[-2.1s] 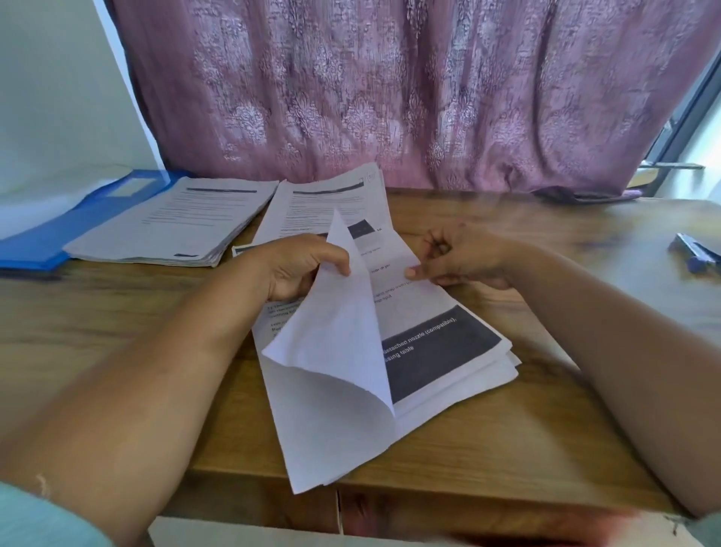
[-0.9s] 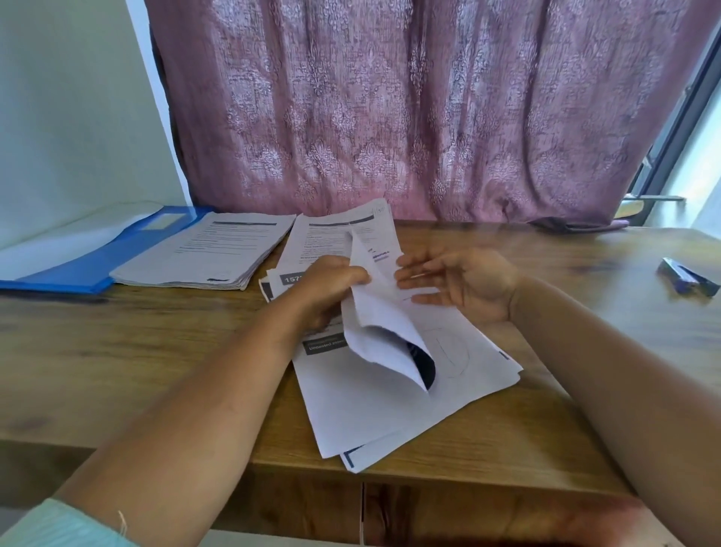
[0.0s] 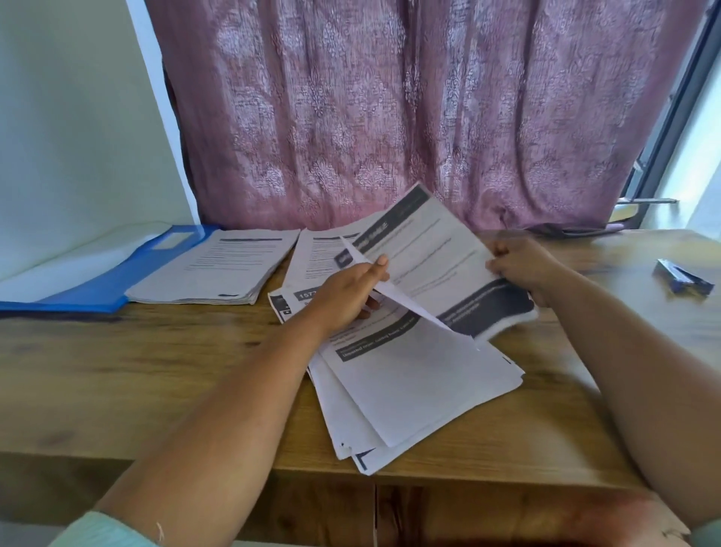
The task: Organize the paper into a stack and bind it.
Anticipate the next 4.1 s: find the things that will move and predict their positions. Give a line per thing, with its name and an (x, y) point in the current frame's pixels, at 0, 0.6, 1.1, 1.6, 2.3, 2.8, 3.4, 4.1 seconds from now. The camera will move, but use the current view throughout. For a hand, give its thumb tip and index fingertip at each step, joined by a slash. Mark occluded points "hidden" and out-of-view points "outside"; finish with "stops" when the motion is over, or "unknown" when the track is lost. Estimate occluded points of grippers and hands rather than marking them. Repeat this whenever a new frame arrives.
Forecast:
stack of printed papers: (406, 344) (402, 337) (405, 351) (383, 367) (386, 353) (378, 358) (383, 356) (389, 349)
left hand: (384, 253)/(393, 276) (303, 216)/(329, 233) (338, 276)/(332, 253) (386, 260)/(378, 289) (366, 281)/(362, 288) (370, 282)/(374, 282) (391, 262)/(394, 283) (343, 245)/(327, 247)
right hand: (492, 271)/(483, 271) (452, 261)/(449, 265) (440, 314)/(453, 292) (413, 281)/(394, 291) (426, 296)/(430, 286) (544, 231)/(547, 233) (475, 231)/(465, 232) (418, 281)/(425, 292)

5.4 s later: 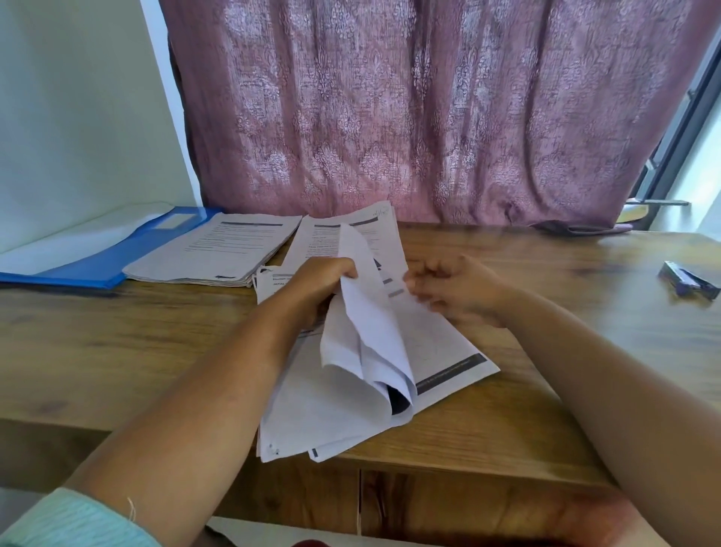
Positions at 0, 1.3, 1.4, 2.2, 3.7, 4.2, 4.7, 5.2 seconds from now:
stack of printed papers: (360, 350) (362, 351) (373, 349) (378, 342) (370, 351) (357, 351) (358, 349) (386, 341)
left hand: (354, 276)/(357, 279) (358, 242)/(370, 270) (346, 227)/(376, 277) (312, 226)/(316, 233) (350, 272)/(345, 270) (355, 252)/(355, 266) (334, 262)/(326, 257) (343, 258)/(325, 258)
right hand: (405, 283)/(404, 285) (520, 253)/(512, 239) (508, 251)/(498, 245) (451, 266)/(460, 272) (435, 303)/(444, 276) (412, 271)/(389, 269) (418, 315)/(413, 306) (436, 280)/(441, 273)

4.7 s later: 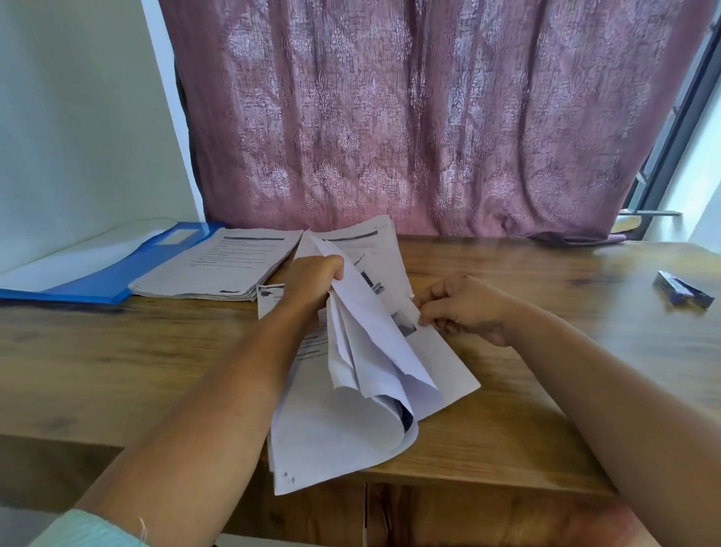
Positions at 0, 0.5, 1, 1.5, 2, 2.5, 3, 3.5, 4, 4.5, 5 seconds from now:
stack of printed papers: (360, 361) (388, 353) (397, 350) (391, 333) (393, 205) (409, 193) (412, 199) (428, 210) (417, 198) (419, 204) (409, 220)
left hand: (337, 275)/(329, 271) (345, 273)/(328, 272) (373, 261)/(370, 269) (341, 242)/(326, 239) (333, 209)/(326, 193) (352, 186)/(295, 151) (347, 226)/(342, 208) (365, 237)/(360, 214) (345, 239)/(354, 237) (339, 221)/(368, 235) (361, 265)/(359, 248)
right hand: (419, 327)/(414, 318) (436, 293)/(440, 286) (440, 285)/(436, 291) (436, 301)/(428, 294) (477, 206)/(486, 196) (472, 199)/(514, 171) (484, 219)/(488, 215) (481, 225)/(483, 218) (481, 222)/(473, 234) (473, 250)/(461, 245) (464, 244)/(475, 234)

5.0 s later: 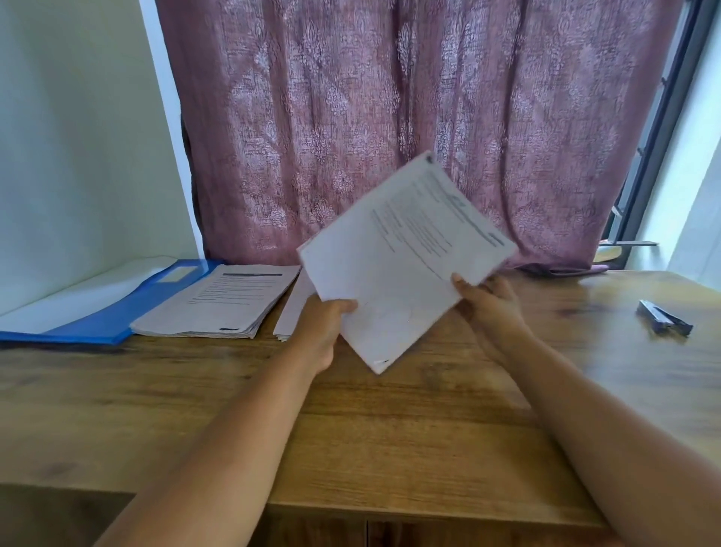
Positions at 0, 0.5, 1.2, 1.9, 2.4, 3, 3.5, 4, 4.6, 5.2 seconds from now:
stack of printed papers: (402, 259) (414, 298) (428, 299) (458, 272) (467, 308) (466, 304) (462, 306) (483, 304) stops
left hand: (357, 303)/(356, 287) (318, 279)/(325, 270) (332, 339)/(329, 315) (422, 312)/(425, 311) (427, 321)/(433, 306) (441, 321)/(433, 313) (436, 321)/(437, 323) (382, 318)/(382, 311) (187, 337)/(202, 315) (202, 324)/(171, 300)
right hand: (455, 281)/(464, 270) (490, 294)/(491, 281) (525, 357)/(526, 322) (486, 318)/(476, 309) (513, 316)/(523, 314) (521, 306)/(513, 305) (517, 298)/(508, 296) (472, 309)/(465, 300) (245, 328)/(244, 307) (245, 329)/(246, 331)

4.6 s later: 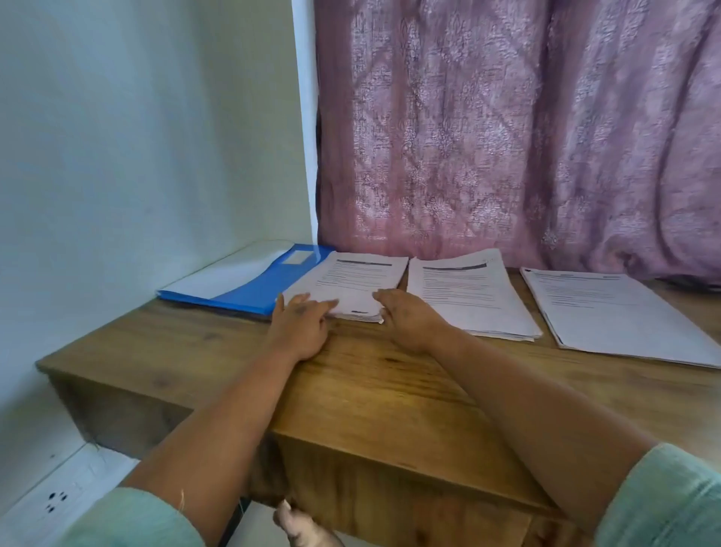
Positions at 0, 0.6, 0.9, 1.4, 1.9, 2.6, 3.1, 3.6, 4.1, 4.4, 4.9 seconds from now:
stack of printed papers with dark header bar: (351, 284) (353, 285) (354, 283) (359, 284) (358, 286) (351, 241) (527, 243) (564, 277) (547, 310) (547, 385) (539, 416)
left hand: (327, 316)/(336, 297) (329, 305)/(301, 280) (319, 294)/(301, 282) (336, 291)/(301, 283) (343, 301)/(303, 282) (304, 264)/(299, 248) (447, 292)/(449, 282) (478, 323)/(480, 306) (478, 356)/(475, 336) (478, 401)/(481, 388) (478, 436)/(478, 372)
right hand: (381, 313)/(376, 294) (376, 313)/(374, 316) (377, 313)/(374, 314) (388, 314)/(376, 314) (395, 315)/(377, 313) (398, 283)/(416, 254) (617, 293)/(609, 282) (641, 355)/(630, 347) (640, 378)/(629, 369) (646, 436)/(636, 425) (640, 455)/(630, 422)

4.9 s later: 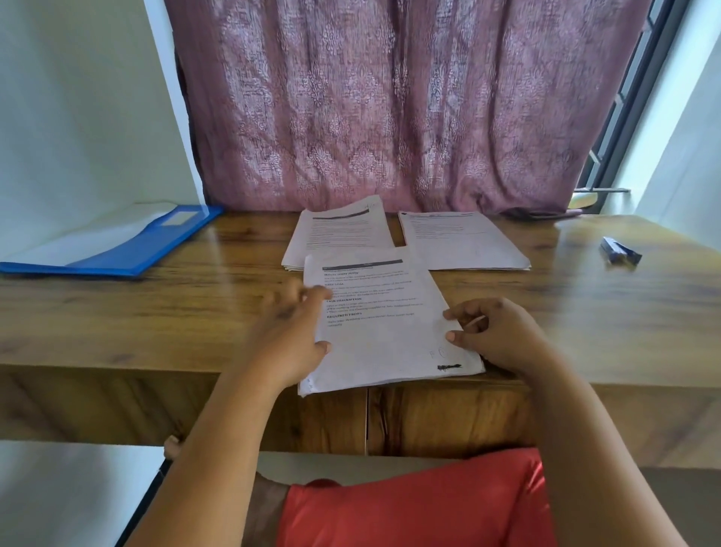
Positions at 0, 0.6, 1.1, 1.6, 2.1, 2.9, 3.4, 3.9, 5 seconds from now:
stack of printed papers with dark header bar: (381, 318) (381, 319) (383, 309) (404, 193) (392, 200) (370, 228) (383, 260) (410, 233) (406, 237)
left hand: (329, 340)/(330, 289) (342, 292)/(326, 289) (332, 277)/(337, 272) (317, 196)/(315, 183) (318, 233)/(324, 236) (318, 264)/(317, 260) (272, 204)/(275, 206) (312, 241)/(317, 245) (301, 215)/(311, 219)
right hand: (447, 332)/(445, 311) (436, 304)/(447, 296) (427, 288)/(434, 273) (474, 218)/(473, 216) (463, 240)/(454, 244) (420, 274)/(431, 261) (455, 237)/(454, 233) (501, 243)/(499, 235) (492, 271)/(539, 226)

